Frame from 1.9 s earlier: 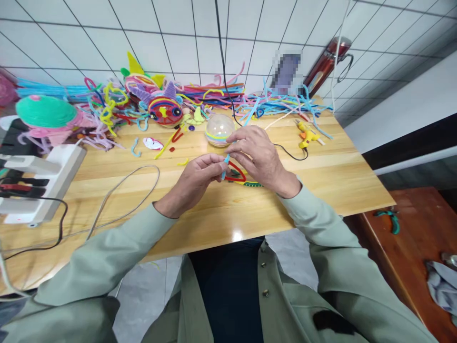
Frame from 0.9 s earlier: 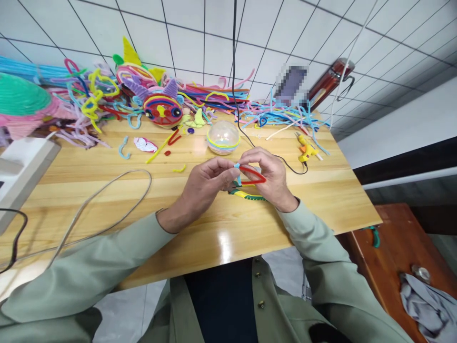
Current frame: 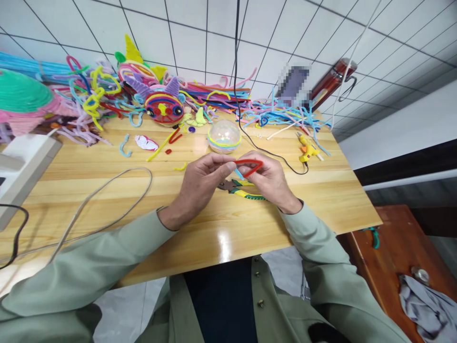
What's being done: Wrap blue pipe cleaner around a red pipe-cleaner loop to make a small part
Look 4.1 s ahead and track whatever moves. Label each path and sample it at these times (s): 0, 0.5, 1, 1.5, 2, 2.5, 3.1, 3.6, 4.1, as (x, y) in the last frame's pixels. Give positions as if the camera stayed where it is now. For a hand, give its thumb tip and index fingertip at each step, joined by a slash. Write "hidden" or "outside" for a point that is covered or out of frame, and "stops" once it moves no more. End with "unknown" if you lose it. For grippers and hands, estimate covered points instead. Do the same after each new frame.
blue pipe cleaner: (239, 173) (237, 169) (255, 187) (254, 188) (253, 184) (250, 186) (245, 187) stops
left hand: (244, 163)/(234, 164) (237, 160)/(229, 163) (237, 160)/(229, 163) (235, 160)/(230, 161) (241, 165)/(233, 158) (238, 165)/(229, 168) (241, 169)/(227, 178) (239, 171)/(228, 178) (243, 170)/(233, 179)
right hand: (233, 169)/(233, 169) (244, 173)/(231, 164) (237, 172)/(237, 163) (236, 173)/(236, 167) (238, 172)/(239, 163) (234, 175)/(237, 166) (233, 175)/(236, 161) (234, 174)/(235, 157) (236, 170)/(236, 159)

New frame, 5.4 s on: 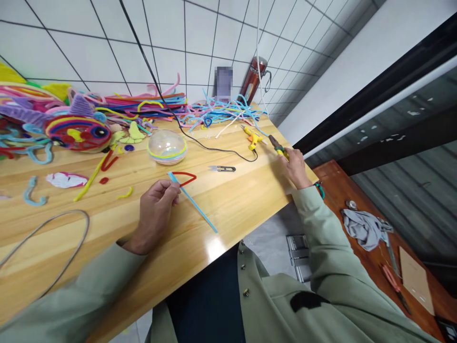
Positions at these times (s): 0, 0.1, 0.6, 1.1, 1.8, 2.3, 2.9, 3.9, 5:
blue pipe cleaner: (193, 202) (191, 202) (195, 201) (192, 205) (188, 210) (189, 204) (207, 207) (190, 195) (204, 191)
yellow and green pliers: (281, 150) (282, 149) (280, 159) stops
left hand: (179, 185)/(175, 192) (179, 185)/(175, 191) (179, 183)/(175, 191) (179, 180)/(176, 189) (186, 182)/(183, 192) (182, 180)/(179, 189) (181, 180)/(180, 186) (181, 182)/(180, 188) (189, 182)/(183, 190)
right hand: (277, 157)/(279, 150) (281, 155)/(284, 152) (206, 182)/(195, 179) (184, 188)/(180, 185) (191, 191)/(184, 184) (189, 190)/(182, 186) (191, 189)/(185, 186) (183, 184)/(186, 175) (186, 186)/(190, 186)

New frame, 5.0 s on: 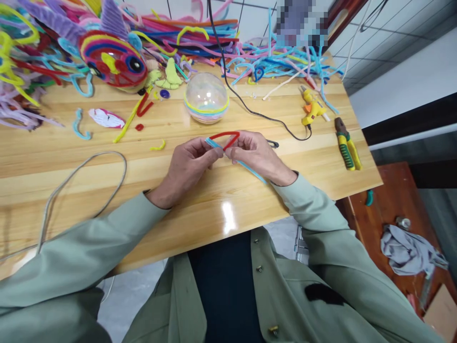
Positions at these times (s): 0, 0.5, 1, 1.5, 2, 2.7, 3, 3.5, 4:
red pipe-cleaner loop: (228, 139) (221, 137) (218, 135) (213, 127) (216, 141) (211, 158) (211, 161) (210, 158) (208, 157)
blue pipe cleaner: (241, 164) (240, 167) (236, 169) (245, 163) (271, 116) (223, 98) (231, 103) (234, 103) (246, 116)
left hand: (228, 149)/(218, 157) (222, 142)/(215, 155) (221, 139)/(211, 151) (221, 140)/(208, 152) (232, 146)/(218, 145) (228, 151)/(221, 158) (229, 153)/(221, 162) (231, 157)/(223, 162) (226, 157)/(222, 162)
right hand: (223, 152)/(226, 154) (223, 153)/(222, 153) (223, 155)/(215, 149) (211, 156)/(219, 143) (217, 148)/(224, 148) (216, 151)/(225, 148) (215, 149)/(226, 148) (215, 148)/(228, 149) (216, 150)/(227, 152)

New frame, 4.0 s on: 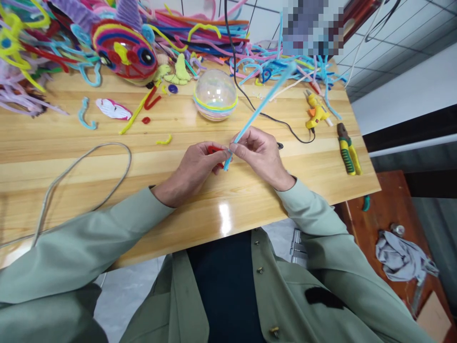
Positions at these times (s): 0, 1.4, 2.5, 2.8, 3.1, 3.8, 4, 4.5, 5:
red pipe-cleaner loop: (216, 153) (216, 148) (223, 153) (224, 156) (224, 157) (221, 146) (222, 144) (225, 146) (226, 145)
blue pipe cleaner: (256, 114) (241, 184) (236, 176) (236, 177) (236, 179) (236, 172) (233, 169) (230, 172) (229, 173)
left hand: (233, 154)/(228, 159) (236, 144)/(230, 148) (244, 145)/(231, 151) (242, 144)/(230, 150) (243, 145)/(231, 151) (247, 158)/(237, 157) (245, 157)/(235, 160) (245, 161)/(236, 163) (241, 162)/(236, 165)
right hand: (225, 147)/(234, 149) (224, 147)/(234, 150) (229, 149)/(235, 152) (227, 149)/(235, 151) (228, 147)/(234, 152) (229, 142)/(240, 147) (233, 138)/(241, 147) (230, 141)/(240, 149) (228, 143)/(238, 151)

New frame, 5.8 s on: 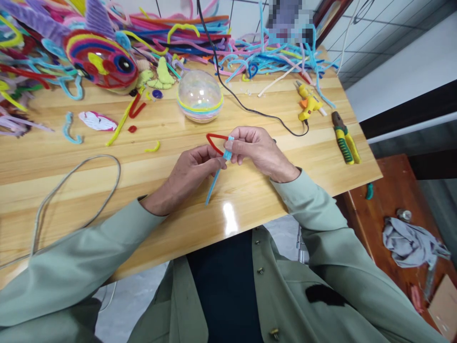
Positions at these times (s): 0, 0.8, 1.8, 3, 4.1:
red pipe-cleaner loop: (216, 142) (217, 141) (219, 140) (223, 135) (222, 143)
blue pipe cleaner: (219, 170) (220, 171) (222, 163) (232, 146) (234, 143)
left hand: (227, 162)/(224, 167) (233, 158)/(222, 169) (235, 154)/(220, 162) (225, 156)/(225, 166) (228, 160)/(226, 169)
right hand: (217, 145)/(228, 148) (217, 150)/(226, 149) (220, 152)/(221, 147) (221, 149)/(224, 133) (218, 157)/(228, 146)

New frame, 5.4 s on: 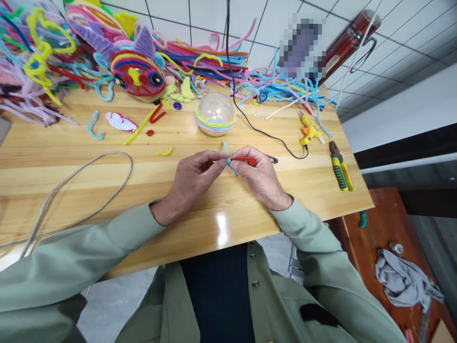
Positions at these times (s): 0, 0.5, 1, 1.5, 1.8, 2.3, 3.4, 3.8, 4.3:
red pipe-cleaner loop: (243, 161) (239, 159) (238, 162) (241, 166) (242, 166) (240, 164) (237, 160) (235, 156) (234, 153)
left hand: (229, 161)/(230, 161) (234, 155)/(221, 155) (230, 154)/(217, 153) (236, 158)/(223, 158) (240, 165)/(225, 157) (237, 162)/(227, 156) (231, 157)/(224, 159) (226, 155)/(219, 157) (226, 154)/(220, 155)
right hand: (225, 163)/(233, 160) (223, 159)/(226, 154) (244, 146)/(228, 149) (230, 160)/(229, 160) (230, 160)/(228, 161) (227, 161)/(227, 157) (231, 164)/(225, 162) (228, 169)/(227, 164) (228, 169)/(229, 165)

